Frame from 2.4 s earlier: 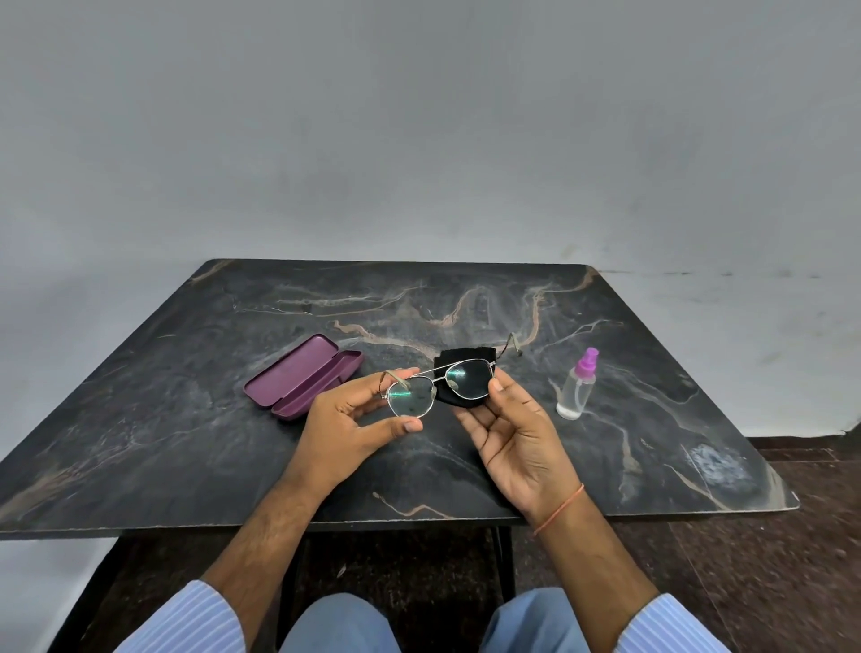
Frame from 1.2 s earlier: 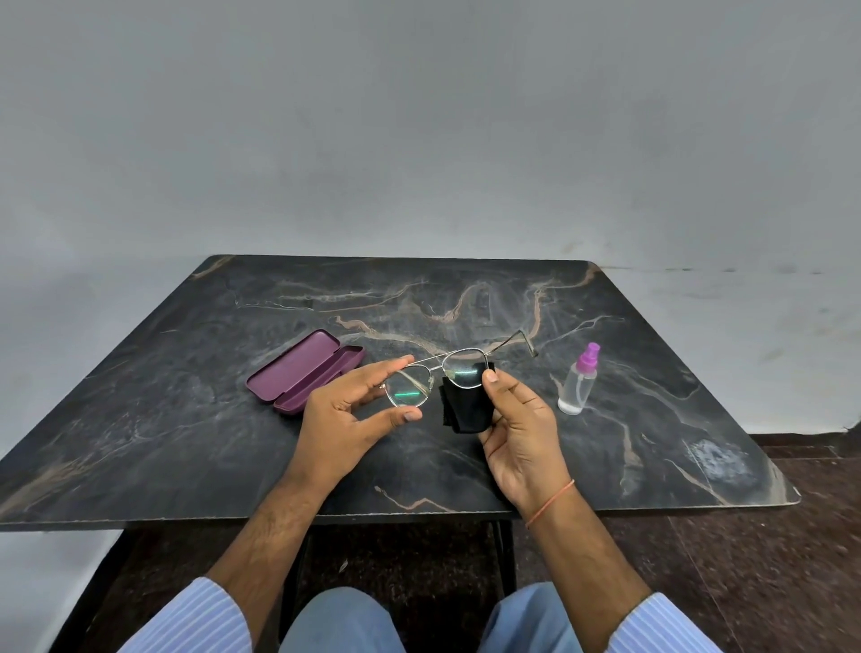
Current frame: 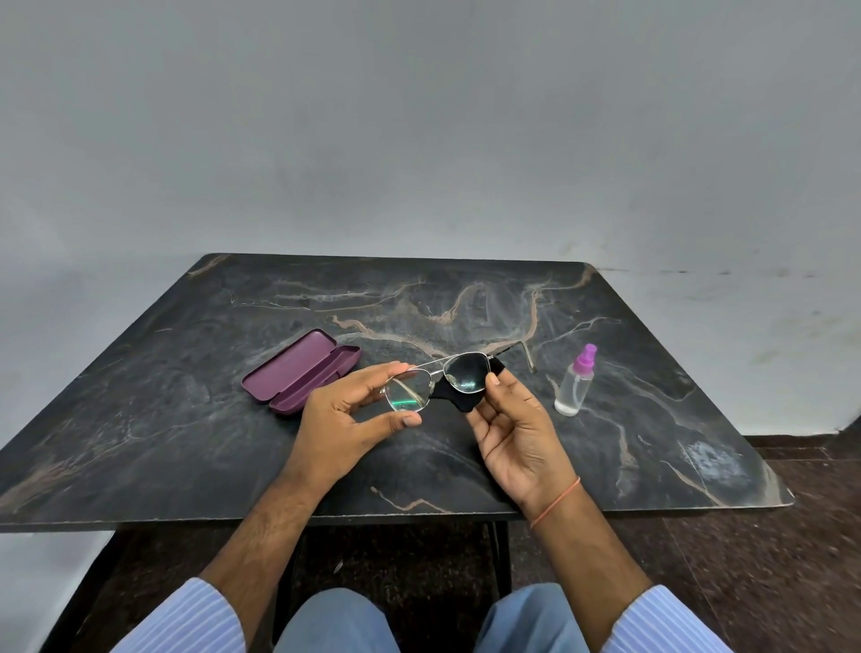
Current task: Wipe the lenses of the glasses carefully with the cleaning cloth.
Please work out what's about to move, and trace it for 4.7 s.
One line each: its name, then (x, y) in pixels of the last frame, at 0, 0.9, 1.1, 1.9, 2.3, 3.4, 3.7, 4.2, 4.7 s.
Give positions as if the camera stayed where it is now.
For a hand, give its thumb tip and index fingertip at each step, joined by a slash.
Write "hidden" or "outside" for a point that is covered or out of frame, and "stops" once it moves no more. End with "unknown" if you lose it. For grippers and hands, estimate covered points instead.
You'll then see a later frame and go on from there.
black cleaning cloth: (464, 384) (460, 395) (465, 388) (447, 399) (419, 400) (408, 415) (409, 426) (413, 431) (412, 407)
left hand: (416, 415)/(406, 358) (413, 411)/(405, 358) (413, 411)/(404, 358) (415, 414)/(405, 360) (411, 408)/(399, 351) (398, 399)/(405, 355) (394, 393)/(403, 358) (394, 392)/(404, 362) (416, 419)/(411, 365)
right hand: (482, 383)/(471, 366) (481, 381)/(466, 374) (481, 382)/(473, 366) (486, 379)/(460, 375) (438, 405)/(425, 388) (426, 398)/(412, 385) (430, 400)/(413, 383) stops

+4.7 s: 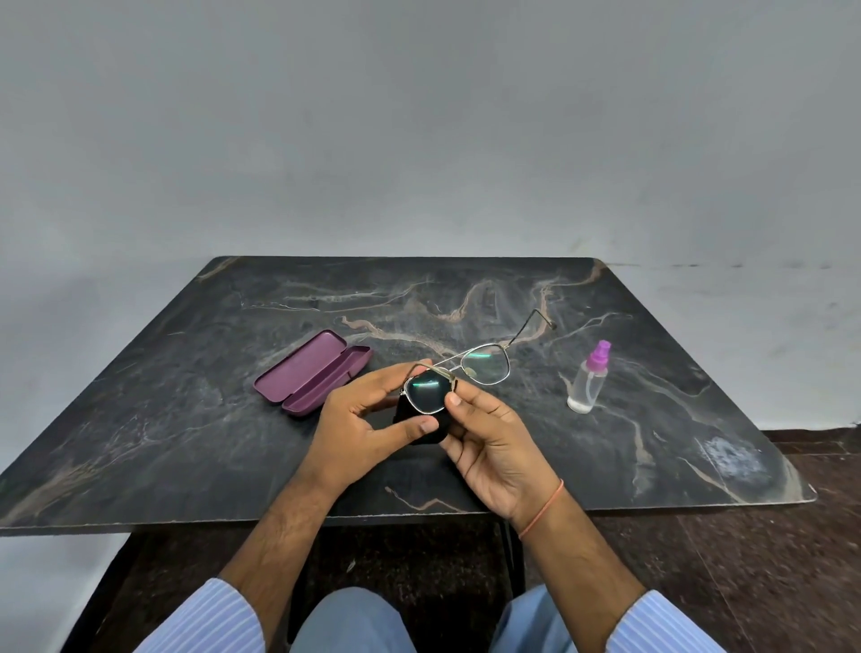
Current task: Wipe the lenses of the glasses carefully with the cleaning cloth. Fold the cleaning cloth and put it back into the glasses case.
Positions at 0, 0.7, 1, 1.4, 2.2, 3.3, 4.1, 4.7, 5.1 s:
metal-framed glasses: (456, 370) (451, 372) (450, 369) (446, 370) (451, 380) (442, 359) (446, 384) (458, 391) (462, 389)
black cleaning cloth: (425, 407) (419, 400) (419, 407) (421, 405) (482, 384) (550, 434) (660, 648) stops
left hand: (429, 418)/(423, 364) (427, 417)/(413, 362) (426, 415)/(411, 362) (426, 417)/(414, 364) (427, 422)/(418, 368) (420, 404)/(409, 353) (419, 425)/(411, 368) (426, 430)/(420, 371) (431, 428)/(423, 371)
right hand: (445, 401)/(427, 383) (440, 407)/(433, 380) (438, 405)/(427, 389) (440, 407)/(431, 385) (499, 378)/(474, 376) (517, 408)/(511, 401) (539, 367)/(523, 345) (503, 387)/(498, 370) (488, 387)/(486, 365)

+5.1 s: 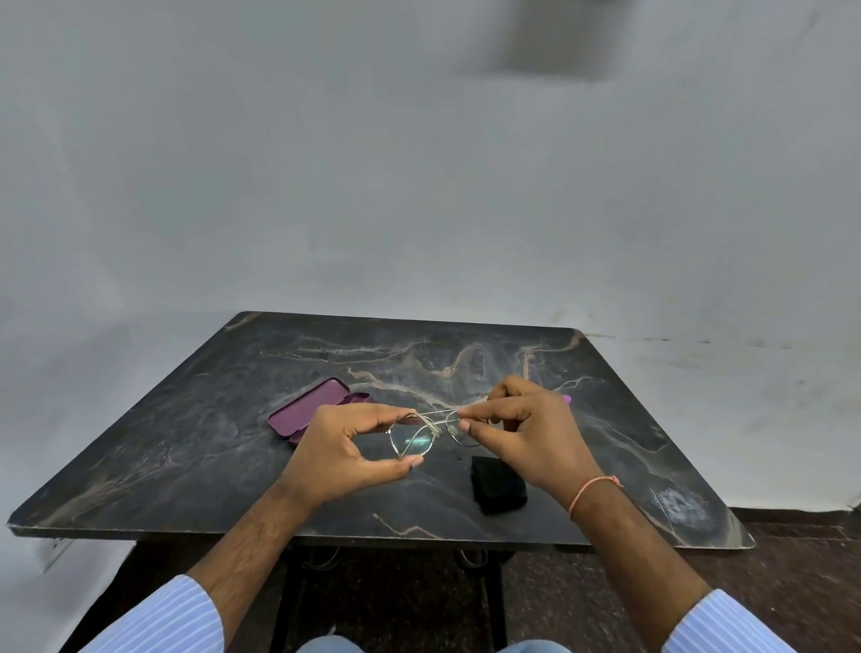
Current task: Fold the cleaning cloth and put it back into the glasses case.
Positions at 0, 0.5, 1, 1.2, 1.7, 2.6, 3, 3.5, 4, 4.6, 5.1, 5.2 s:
metal-framed glasses: (441, 424) (430, 430) (419, 421) (420, 420) (417, 421) (430, 399) (427, 425) (432, 425) (442, 447) (446, 448) (425, 458) (425, 458)
black cleaning cloth: (498, 485) (498, 485) (498, 485) (498, 485) (498, 485) (498, 485) (498, 485) (498, 485) (537, 466) (567, 454) (559, 426) (541, 426)
left hand: (414, 456)/(411, 408) (413, 451)/(407, 415) (400, 454)/(390, 407) (399, 453)/(390, 406) (399, 452)/(389, 407) (443, 415)/(423, 373) (415, 411)/(427, 406) (421, 416)/(424, 422) (436, 429)/(433, 433) (437, 428)/(434, 438) (468, 415)/(476, 403) (463, 425)/(470, 399)
right hand: (462, 422)/(461, 405) (416, 442)/(421, 412) (459, 415)/(461, 409) (466, 419)/(466, 414) (455, 429)/(459, 401) (422, 413)/(431, 400) (420, 427)/(417, 429) (432, 450)/(436, 444) (512, 467)/(520, 468) (519, 467)/(528, 473) (501, 439)/(503, 443) (487, 432)/(491, 438)

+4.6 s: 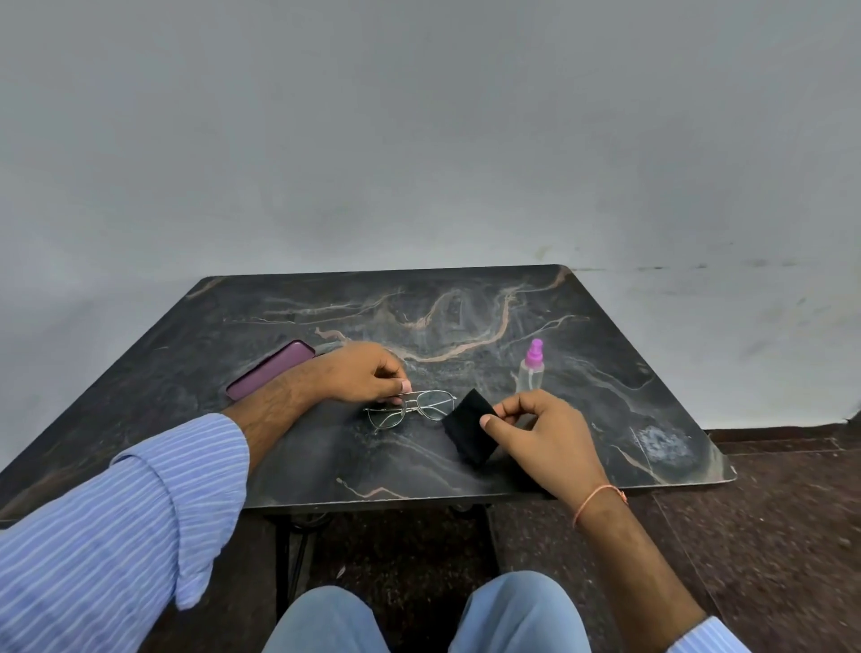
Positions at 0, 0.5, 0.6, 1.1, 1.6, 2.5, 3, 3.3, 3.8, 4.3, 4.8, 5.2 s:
metal-framed glasses: (410, 405) (385, 414) stops
black cleaning cloth: (472, 427) (408, 409) (374, 413) (160, 444) outside outside (16, 440) (48, 394) (131, 345) (170, 352) (167, 351) (152, 354)
left hand: (404, 384)/(402, 395) (422, 371)/(431, 357) (416, 382)/(424, 354) (348, 380)/(345, 366) (306, 373)/(300, 360) (305, 422)/(308, 409) (261, 368)/(271, 375) (237, 382)/(248, 370) (249, 383)/(240, 389) (270, 404)/(254, 408) (263, 387)/(253, 387) (259, 408)/(269, 387)
right hand: (486, 419)/(496, 425) (459, 394)/(462, 398) (443, 388)/(447, 394) (374, 391)/(377, 405) (319, 426)/(328, 393) (325, 415)/(337, 423) (314, 420)/(315, 412) (324, 385)/(321, 382) (310, 339)/(316, 341) (320, 363)/(329, 358) (327, 370)/(336, 353) (330, 389)/(320, 369)

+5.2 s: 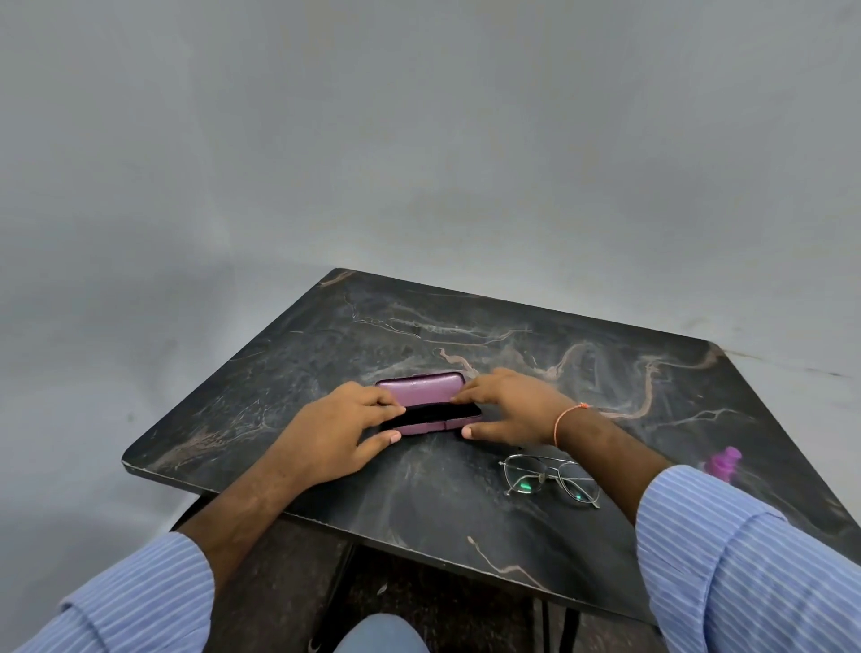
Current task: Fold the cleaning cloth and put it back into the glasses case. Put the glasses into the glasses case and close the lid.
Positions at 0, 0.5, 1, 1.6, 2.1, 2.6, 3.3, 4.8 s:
metal-framed glasses: (550, 479) (550, 479) (550, 479) (563, 491) (554, 456) (475, 442) (472, 451) hidden
black cleaning cloth: (429, 413) (440, 419) (481, 480) (481, 480) (481, 480) (481, 480) (481, 480) hidden
purple glasses case: (426, 404) (430, 401) (440, 407) (448, 416) (468, 432) (473, 438) (471, 437) (482, 459)
left hand: (397, 432)/(403, 407) (392, 426)/(395, 409) (401, 425)/(401, 404) (412, 439)/(406, 417) (436, 460)/(410, 385) (445, 469)/(432, 388) (447, 473)/(432, 391) (451, 462)/(432, 430)
right hand: (465, 429)/(454, 401) (471, 420)/(462, 414) (538, 446)/(536, 438) (555, 472)/(556, 469) (553, 440)/(551, 437) (480, 426)/(483, 426) (484, 430)/(471, 426) (501, 469)/(498, 441)

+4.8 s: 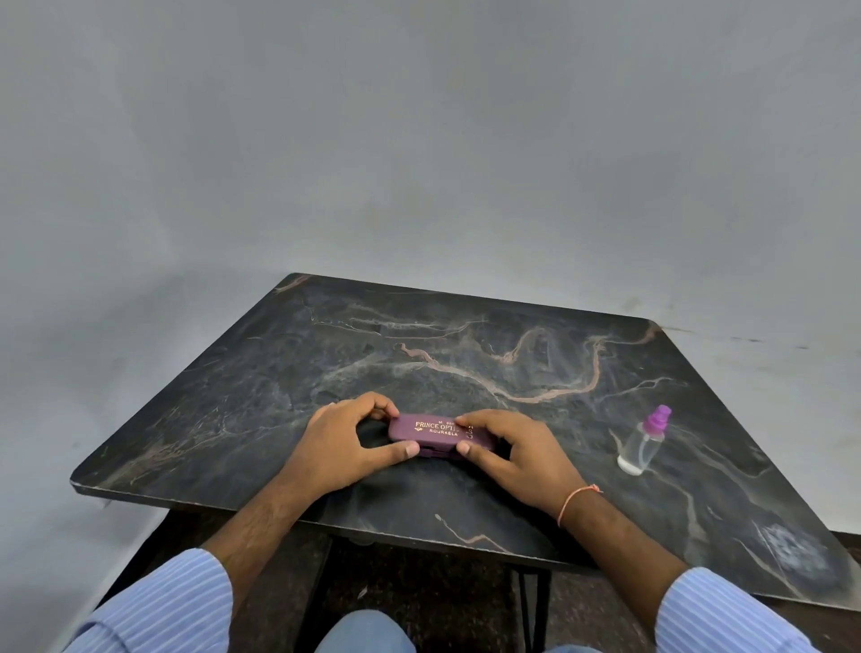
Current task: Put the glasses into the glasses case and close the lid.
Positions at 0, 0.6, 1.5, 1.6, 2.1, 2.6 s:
purple glasses case: (440, 434) (442, 438) (441, 437) (442, 439) (449, 439) (510, 450)
left hand: (415, 446)/(396, 418) (404, 442)/(396, 423) (414, 440)/(415, 409) (415, 439)/(417, 413) (425, 456)/(422, 415) (490, 465)/(478, 415)
right hand: (462, 448)/(458, 422) (462, 459)/(468, 414) (453, 446)/(457, 416) (453, 450)/(458, 419) (475, 469)/(482, 405) (540, 482)/(549, 424)

